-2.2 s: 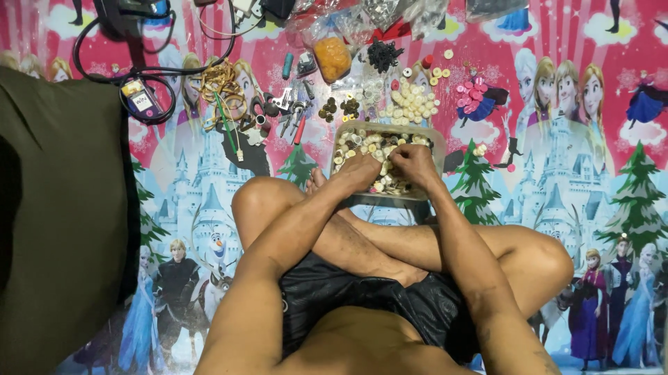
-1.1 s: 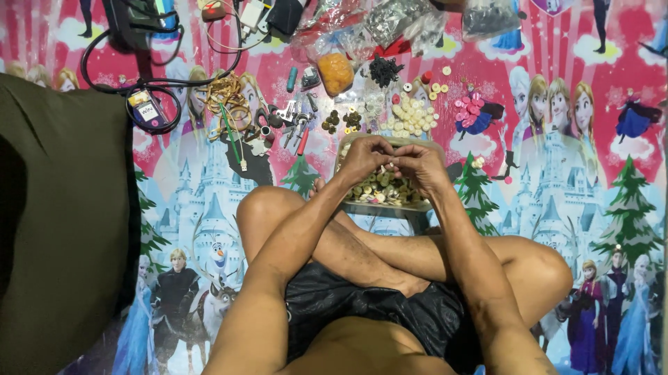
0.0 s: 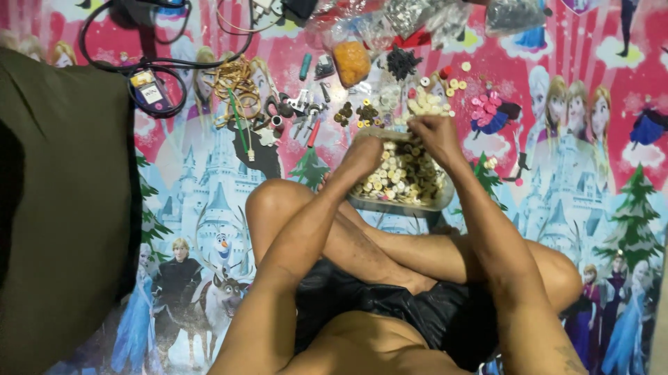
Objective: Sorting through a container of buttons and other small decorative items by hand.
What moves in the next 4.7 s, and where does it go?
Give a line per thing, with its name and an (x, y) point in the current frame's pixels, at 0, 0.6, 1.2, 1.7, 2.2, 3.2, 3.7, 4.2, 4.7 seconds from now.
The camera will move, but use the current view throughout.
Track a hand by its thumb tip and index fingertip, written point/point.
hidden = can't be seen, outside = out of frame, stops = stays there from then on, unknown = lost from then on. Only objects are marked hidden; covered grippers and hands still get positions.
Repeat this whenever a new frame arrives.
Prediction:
left hand: (384, 165)/(383, 164) (388, 172)/(402, 167) (397, 182)/(401, 181) (381, 163)/(384, 165) (390, 144)/(393, 142) (385, 172)/(387, 173) (404, 181)/(406, 181) (380, 116)/(382, 115) (365, 103)/(370, 106)
right hand: (407, 126)/(406, 127) (401, 189)/(399, 178) (414, 180)/(413, 179) (405, 185)/(402, 177) (399, 190)/(402, 187) (404, 176)/(402, 171) (408, 168)/(408, 164) (405, 134)/(406, 131) (380, 102)/(381, 101)

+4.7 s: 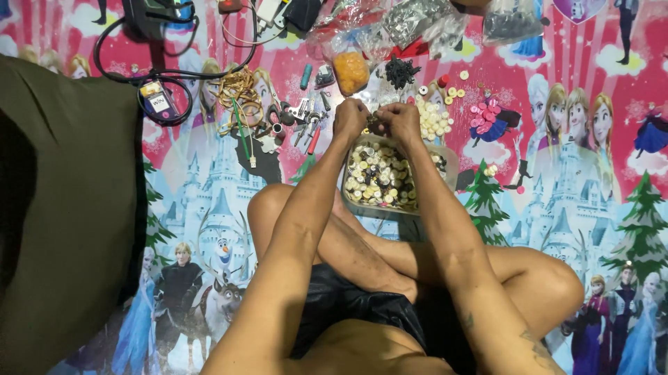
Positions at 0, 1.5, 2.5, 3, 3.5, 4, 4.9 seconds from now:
left hand: (365, 112)/(369, 115) (349, 125)/(349, 116) (329, 120)/(331, 108) (321, 124)/(318, 108) (345, 128)/(340, 112) (363, 124)/(365, 120) (387, 166)/(387, 164)
right hand: (378, 111)/(380, 110) (420, 156)/(418, 150) (424, 158)/(421, 153) (428, 158)/(424, 153) (431, 158)/(427, 152) (419, 166)/(417, 162) (417, 172)/(414, 168)

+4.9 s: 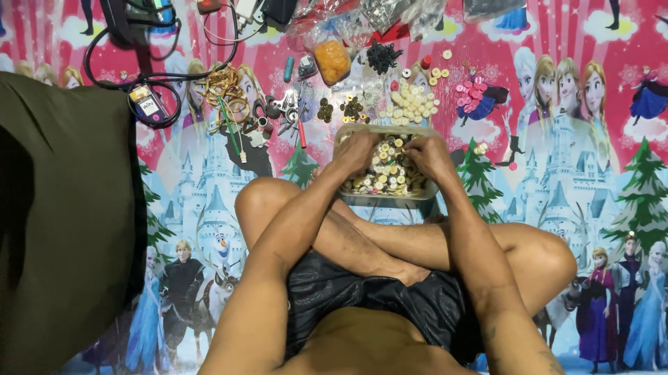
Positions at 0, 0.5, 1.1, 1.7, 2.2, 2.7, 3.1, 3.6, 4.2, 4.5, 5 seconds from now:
left hand: (377, 151)/(378, 149) (371, 149)/(373, 147) (373, 152)/(374, 154) (381, 145)/(383, 143) (382, 150)/(385, 147) (384, 149)/(387, 148) (383, 150)/(382, 150) (383, 148)/(383, 149) (385, 145)/(387, 144) (330, 86)/(330, 85) (322, 101)/(327, 102)
right hand: (407, 154)/(404, 151) (407, 148)/(404, 144) (397, 157)/(393, 153) (406, 151)/(402, 146) (398, 169)/(394, 166) (394, 164)/(387, 160) (393, 160)/(391, 157) (392, 155)/(390, 153) (386, 148)/(392, 136) (367, 104)/(369, 99) (355, 103)/(356, 100)

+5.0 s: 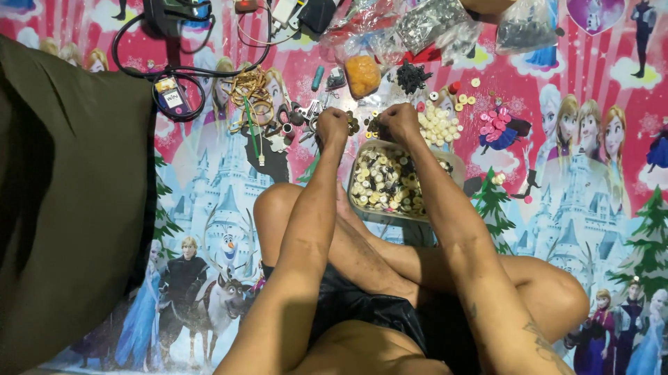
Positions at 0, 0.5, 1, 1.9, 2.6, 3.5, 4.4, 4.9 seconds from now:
left hand: (344, 115)/(349, 117) (381, 128)/(385, 131) (408, 186)/(410, 182) (391, 169)/(394, 168) (404, 182)/(420, 175) (400, 183)/(403, 182) (400, 176)/(404, 177) (399, 177)/(400, 178)
right hand: (378, 121)/(378, 119) (439, 178)/(439, 173) (429, 179)/(426, 175) (420, 180)/(422, 179) (428, 176)/(433, 169) (449, 164)/(448, 157) (435, 171)/(432, 167) (428, 189)/(417, 190)

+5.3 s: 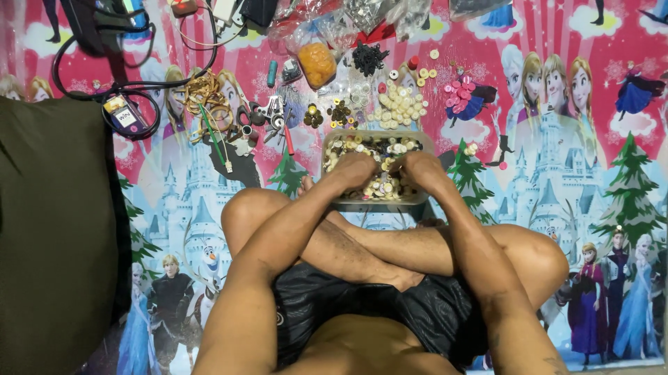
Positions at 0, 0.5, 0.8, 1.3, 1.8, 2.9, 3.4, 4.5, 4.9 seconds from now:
left hand: (366, 177)/(365, 180) (381, 181)/(379, 183) (386, 154)/(388, 150) (391, 149)/(392, 148) (333, 102)/(339, 103) (357, 128)/(360, 128) (352, 158)/(355, 158) (357, 171)/(356, 173) (357, 173)/(356, 176)
right hand: (401, 178)/(394, 173) (395, 166)/(395, 165) (402, 152)/(400, 147) (396, 150)/(392, 143) (351, 107)/(350, 107) (365, 188)/(349, 174) (383, 170)/(376, 161) (374, 170)/(378, 171) (384, 164)/(386, 153)

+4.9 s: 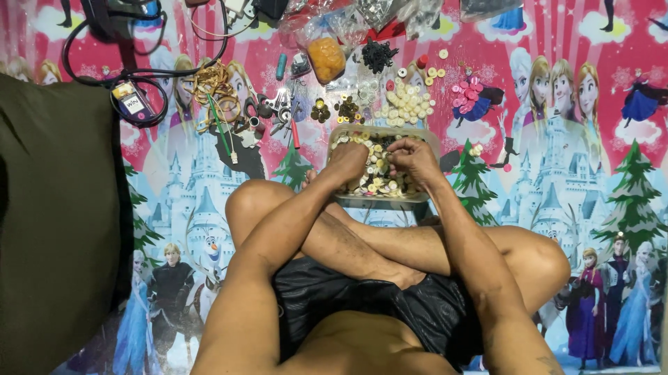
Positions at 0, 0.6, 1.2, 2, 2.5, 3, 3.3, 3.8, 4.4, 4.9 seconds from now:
left hand: (360, 168)/(359, 171) (377, 136)/(380, 136) (351, 108)/(355, 109) (349, 116)/(354, 116) (356, 139)/(358, 143) (356, 165)/(355, 167) (354, 166)/(354, 170) (352, 168)/(350, 171) (363, 147)/(363, 148) (349, 161)/(348, 159)
right hand: (388, 159)/(390, 149) (380, 140)/(381, 135) (354, 102)/(356, 102) (349, 168)/(349, 165) (348, 174)/(353, 168) (386, 174)/(389, 171) (379, 174)/(381, 169) (386, 161)/(386, 159) (402, 151)/(401, 147) (379, 166)/(377, 162)

